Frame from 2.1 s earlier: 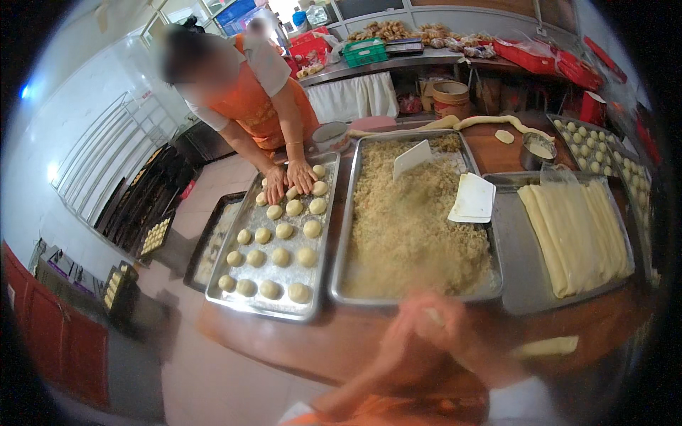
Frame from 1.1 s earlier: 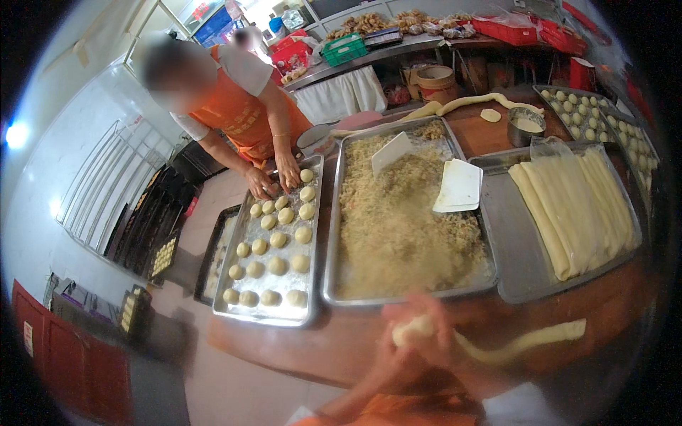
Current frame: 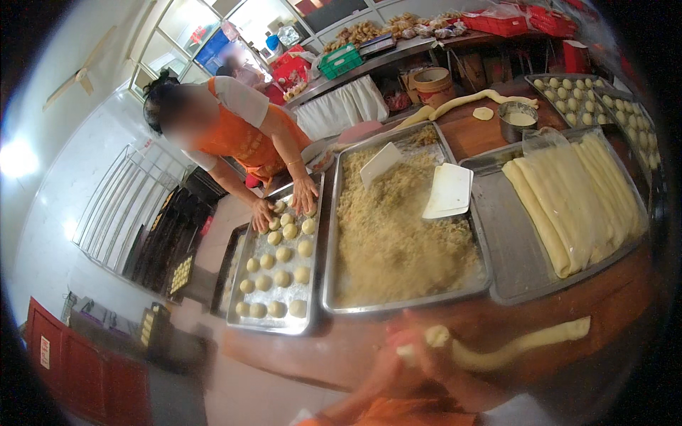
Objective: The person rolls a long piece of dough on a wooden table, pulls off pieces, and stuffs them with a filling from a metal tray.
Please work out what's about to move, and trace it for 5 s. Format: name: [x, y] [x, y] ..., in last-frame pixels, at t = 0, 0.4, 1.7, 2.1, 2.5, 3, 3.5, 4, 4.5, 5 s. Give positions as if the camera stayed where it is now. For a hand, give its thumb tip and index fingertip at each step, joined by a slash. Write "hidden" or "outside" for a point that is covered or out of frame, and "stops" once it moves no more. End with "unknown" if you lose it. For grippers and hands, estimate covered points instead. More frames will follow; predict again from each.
round stuffed dough ball: [409, 351] [412, 351] [412, 362] [406, 361] [398, 362] [383, 348] [380, 353] [379, 352] [370, 344] [349, 346]
small dough scrap: hidden hidden hidden hidden hidden [388, 341] [383, 337] [374, 360] [397, 352] [415, 344]
left hand: [409, 350]/[410, 338] [419, 352]/[421, 335] [409, 364]/[403, 345] [397, 363]/[394, 347] [386, 363]/[389, 349] [357, 352]/[366, 336] [348, 356]/[360, 342] [351, 348]/[362, 338] [366, 351]/[351, 331] [358, 362]/[341, 339]
right hand: [405, 344]/[394, 335] [414, 339]/[398, 335] [420, 335]/[390, 350] [405, 333]/[382, 346] [373, 350]/[365, 336] [385, 350]/[378, 338] [378, 350]/[376, 338] [377, 359]/[367, 355] [376, 371]/[372, 370] [408, 349]/[409, 341]

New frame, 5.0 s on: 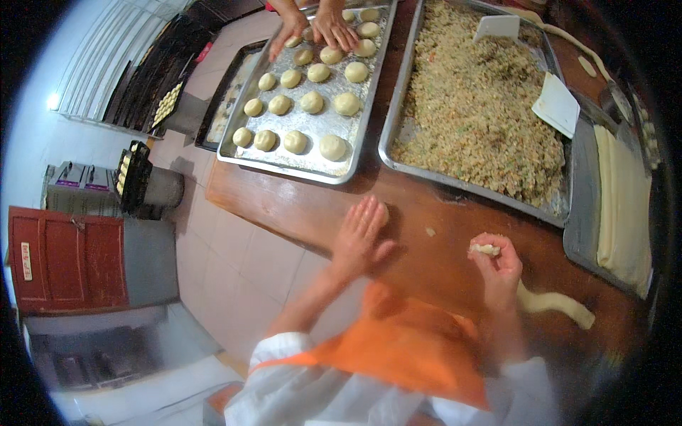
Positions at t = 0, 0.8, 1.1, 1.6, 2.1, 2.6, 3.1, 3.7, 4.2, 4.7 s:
round stuffed dough ball: [380, 215] [399, 222] [313, 138] [280, 67] [284, 57] hidden hidden hidden hidden hidden
small dough scrap: [485, 250] [461, 245] [470, 239] hidden hidden hidden hidden [430, 254] [437, 254] [445, 255]
left hand: [390, 240]/[381, 205] [393, 232]/[390, 212] [316, 142]/[296, 125] [275, 59]/[271, 60] [264, 58]/[258, 51] [433, 246]/[441, 227] [456, 280]/[464, 264] [420, 258]/[424, 245] [439, 257]/[441, 246] [440, 257]/[443, 241]
right hand: [473, 253]/[479, 244] [453, 249]/[457, 240] [455, 237]/[459, 230] [456, 239]/[456, 237] [454, 240]/[458, 233] [452, 249]/[457, 239] [486, 279]/[485, 269] [524, 306]/[527, 301] [538, 303]/[541, 297] [540, 286]/[541, 279]

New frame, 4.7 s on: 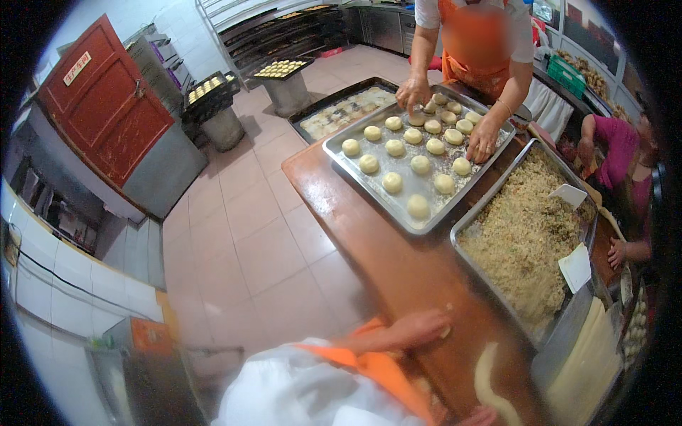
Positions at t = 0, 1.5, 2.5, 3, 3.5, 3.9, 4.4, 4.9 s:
small dough scrap: [444, 331] [421, 327] hidden hidden hidden hidden hidden hidden
left hand: [439, 331]/[449, 321] [416, 325]/[423, 319] [409, 324]/[413, 318] [419, 328]/[422, 322] [424, 331]/[430, 326] stops
right hand: [494, 394]/[497, 391] [473, 411]/[471, 408] [466, 410]/[465, 408] [472, 410]/[469, 409] [475, 409]/[471, 407] [477, 410]/[474, 409] [461, 418]/[456, 417] [466, 414]/[466, 413]

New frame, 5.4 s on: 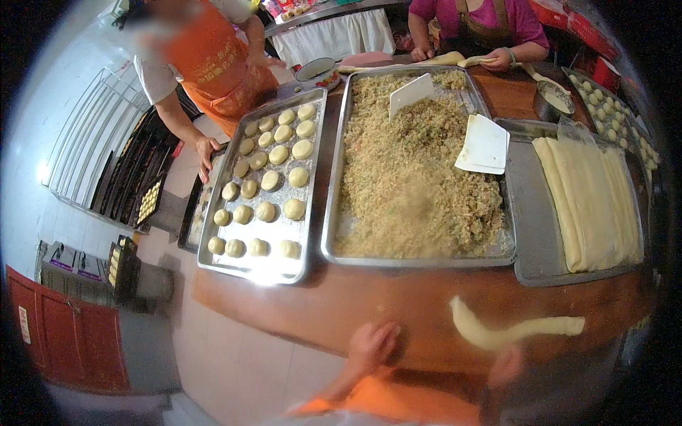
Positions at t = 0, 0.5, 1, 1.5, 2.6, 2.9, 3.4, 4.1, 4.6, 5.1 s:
left hand: [392, 333]/[392, 326] [392, 333]/[391, 326] [393, 332]/[392, 323] [392, 334]/[391, 326] [396, 336]/[397, 326] [399, 333]/[399, 324] [397, 333]/[397, 325] [431, 319]/[435, 305] [460, 294]/[461, 279] [466, 306]/[470, 285]

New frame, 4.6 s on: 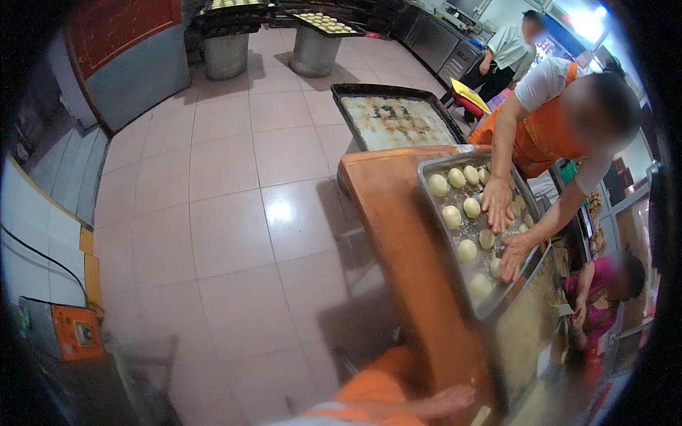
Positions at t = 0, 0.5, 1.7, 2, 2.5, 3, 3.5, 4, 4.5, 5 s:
long dough rope: [482, 416] [482, 416] outside outside outside [470, 409] [461, 408] [482, 413] [481, 422] [478, 423]
small dough scrap: hidden hidden [471, 409] [478, 409] [469, 419] [448, 365] [445, 367] hidden hidden hidden
left hand: [462, 399]/[473, 393] [459, 408]/[469, 399] [470, 403]/[478, 399] [474, 409]/[481, 404] [468, 424]/[471, 415] [452, 369]/[451, 357] [448, 370]/[448, 360] [465, 380]/[478, 368] [480, 389]/[489, 381] [477, 385]/[484, 375]
right hand: [484, 392]/[489, 389] [485, 395]/[492, 389] outside outside outside outside outside [455, 390]/[459, 375] [463, 393]/[461, 385] [460, 393]/[454, 384]

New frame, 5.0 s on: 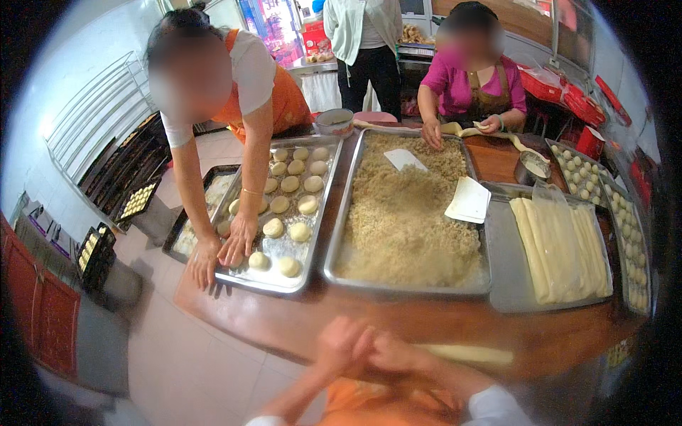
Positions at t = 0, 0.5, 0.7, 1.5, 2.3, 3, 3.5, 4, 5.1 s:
long dough rope: [442, 351] [440, 351] [417, 356] stops
left hand: [368, 336]/[363, 324] [341, 331]/[341, 308] [349, 343]/[344, 315] [362, 339]/[354, 311] [362, 339]/[356, 311] [365, 339]/[359, 312] [361, 339]/[354, 311] [365, 337]/[355, 309] [326, 338]/[337, 323]
right hand: [359, 356]/[357, 350] [373, 344]/[373, 333] [392, 316]/[392, 300] [410, 227]/[409, 221] [412, 219]/[414, 217] [403, 233]/[401, 217] [412, 235]/[409, 229] [419, 212]/[424, 215] [438, 220]/[442, 224]

